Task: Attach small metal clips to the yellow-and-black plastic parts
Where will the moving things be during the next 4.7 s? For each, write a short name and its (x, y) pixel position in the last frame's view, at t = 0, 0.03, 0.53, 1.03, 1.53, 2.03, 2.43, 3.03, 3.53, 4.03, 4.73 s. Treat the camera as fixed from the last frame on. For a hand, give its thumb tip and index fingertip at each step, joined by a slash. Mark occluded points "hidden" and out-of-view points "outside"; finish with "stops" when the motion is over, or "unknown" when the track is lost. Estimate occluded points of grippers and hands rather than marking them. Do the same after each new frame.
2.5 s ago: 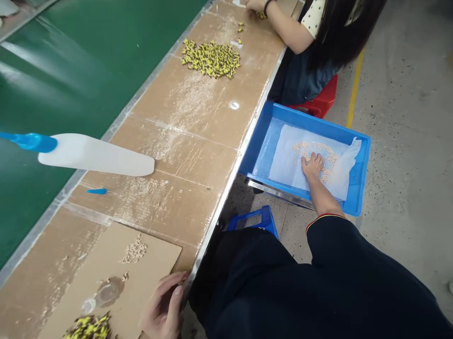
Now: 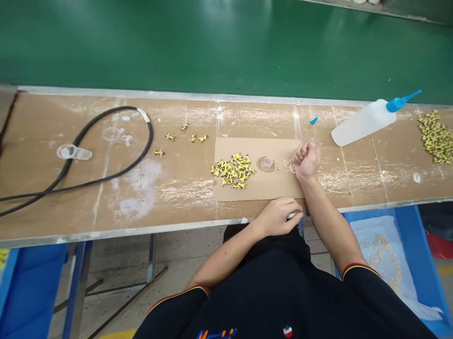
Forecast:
first handful of small beige clips: (303, 156) (302, 156) (293, 161) stops
left hand: (302, 215)/(302, 217) (303, 215)/(302, 218) (303, 216)/(302, 219) (302, 215)/(301, 218) (299, 213)/(299, 217) (293, 213)/(296, 216) stops
right hand: (322, 134)/(304, 156) (321, 134)/(304, 156) (316, 136)/(299, 152) (318, 143)/(295, 139) (373, 163)/(345, 141) (397, 254)/(395, 255) (386, 255)/(392, 261) (373, 238)/(380, 240) (370, 232)/(374, 233) (365, 227)/(367, 228) (368, 230)/(369, 232)

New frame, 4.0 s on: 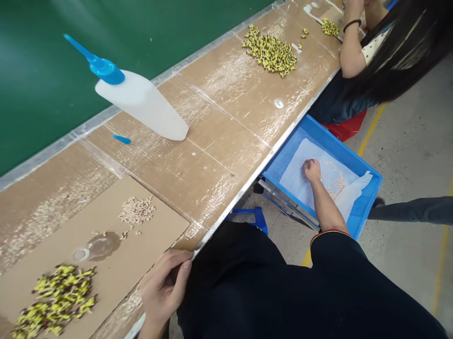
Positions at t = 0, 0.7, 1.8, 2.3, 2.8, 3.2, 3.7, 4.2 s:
second handful of small beige clips: (308, 166) hidden (319, 169) (317, 171) (318, 172) (322, 163) (190, 186) (123, 201)
left hand: (188, 259)/(192, 263) (189, 259)/(192, 262) (188, 256)/(191, 259) (189, 257)/(193, 259) (189, 256)/(192, 259) (190, 257)/(193, 259) (193, 254)/(201, 254) (190, 262)/(199, 260)
right hand: (301, 161)/(304, 159) (304, 162)/(306, 161) (325, 157)/(320, 157) (323, 157)/(316, 159) (322, 156)/(316, 157) (333, 149)/(327, 164) (137, 161)/(194, 185) (32, 189)/(120, 200)

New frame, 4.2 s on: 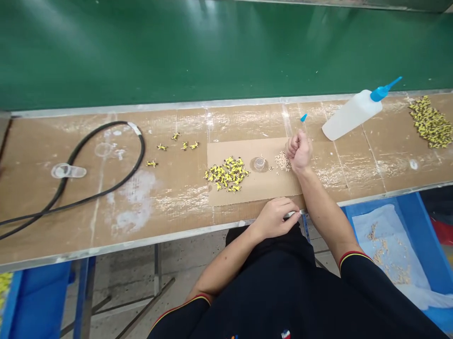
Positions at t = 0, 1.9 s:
second handful of small beige clips: (294, 151) (285, 161)
right hand: (303, 123)/(298, 150) (318, 136)/(298, 122)

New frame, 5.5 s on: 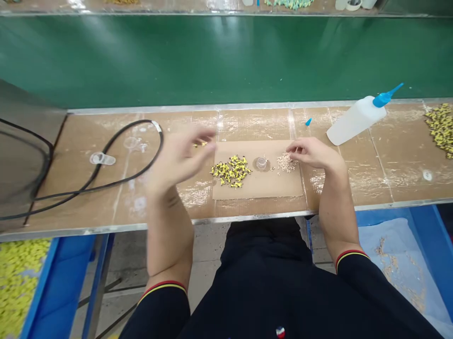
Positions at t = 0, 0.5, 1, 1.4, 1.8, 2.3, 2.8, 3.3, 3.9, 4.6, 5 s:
yellow-and-black plastic part: hidden hidden (228, 152) hidden hidden hidden hidden hidden hidden (235, 147) (237, 148)
small beige clip: hidden hidden (295, 147) (263, 174) (263, 174) (261, 169) (260, 167) (262, 166) (267, 163) stops
left hand: (218, 150)/(216, 140) (236, 160)/(238, 162) (224, 148)/(228, 153) (264, 176)/(264, 175) (263, 175)/(262, 175) (258, 170)/(259, 171) (258, 168)/(258, 168) (259, 171)/(260, 164) (236, 148)/(238, 149) stops
right hand: (290, 157)/(286, 157) (291, 158)/(289, 162) (296, 147)/(292, 147) (262, 180)/(265, 164) (262, 178)/(267, 164) (260, 171)/(263, 163) (259, 168)/(258, 171) (265, 166)/(265, 170) (270, 162)/(268, 166) stops

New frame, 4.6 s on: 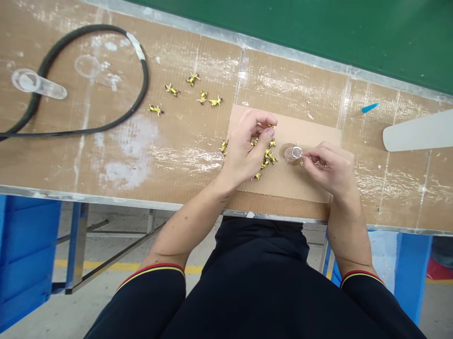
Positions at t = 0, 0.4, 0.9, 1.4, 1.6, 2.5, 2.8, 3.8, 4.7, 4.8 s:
yellow-and-black plastic part: (274, 125) (275, 128) (290, 143) (289, 143) (285, 138) (285, 139) (300, 162) (306, 165) (303, 164) (303, 165)
small beige clip: (302, 155) (303, 156) (320, 158) (310, 158) (302, 158) (310, 157) (317, 163) (312, 171) (307, 168) hidden
left hand: (279, 131)/(276, 128) (279, 131)/(277, 128) (297, 151)/(284, 143) (297, 150)/(285, 142) (294, 145)/(280, 138) (296, 146)/(286, 135) (308, 165)/(302, 156) (307, 171)/(299, 165) (308, 172)/(303, 152) (307, 172)/(304, 157)
right hand: (306, 156)/(302, 160) (307, 157)/(303, 161) (319, 157)/(319, 163) (313, 158)/(311, 164) (306, 159)/(301, 163) (311, 158)/(309, 164) (317, 164)/(317, 171) (311, 174)/(314, 180) (307, 171)/(308, 176) (306, 171)/(307, 176)

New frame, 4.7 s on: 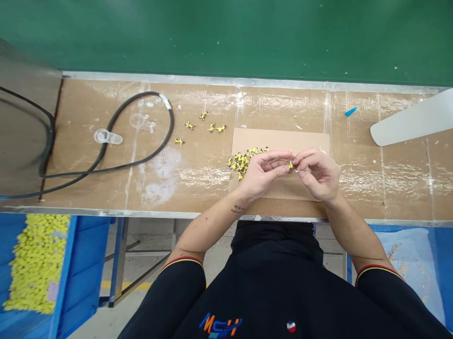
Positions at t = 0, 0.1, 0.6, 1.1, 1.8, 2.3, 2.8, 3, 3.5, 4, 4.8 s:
yellow-and-black plastic part: (291, 166) (291, 167) (289, 165) (289, 169) (292, 170) (291, 169) (291, 168) (292, 171) (290, 168) (292, 172) (206, 127)
left hand: (294, 171)/(291, 156) (294, 171)/(292, 160) (293, 171)/(291, 159) (293, 173)/(286, 167) (294, 173)/(286, 168) (295, 172)/(289, 171) (292, 172)/(290, 161) (294, 174)/(288, 158) (291, 170)/(293, 161) (292, 175)/(290, 176) (205, 130)/(203, 126)
right hand: (296, 172)/(297, 175) (296, 172)/(296, 175) (297, 172)/(296, 174) (294, 172)/(295, 173) (294, 171)/(294, 174) (293, 170)/(293, 174) (291, 170)/(293, 174) (291, 171)/(294, 176) (294, 172)/(295, 169) (292, 179)/(299, 179) (300, 165)/(302, 162)

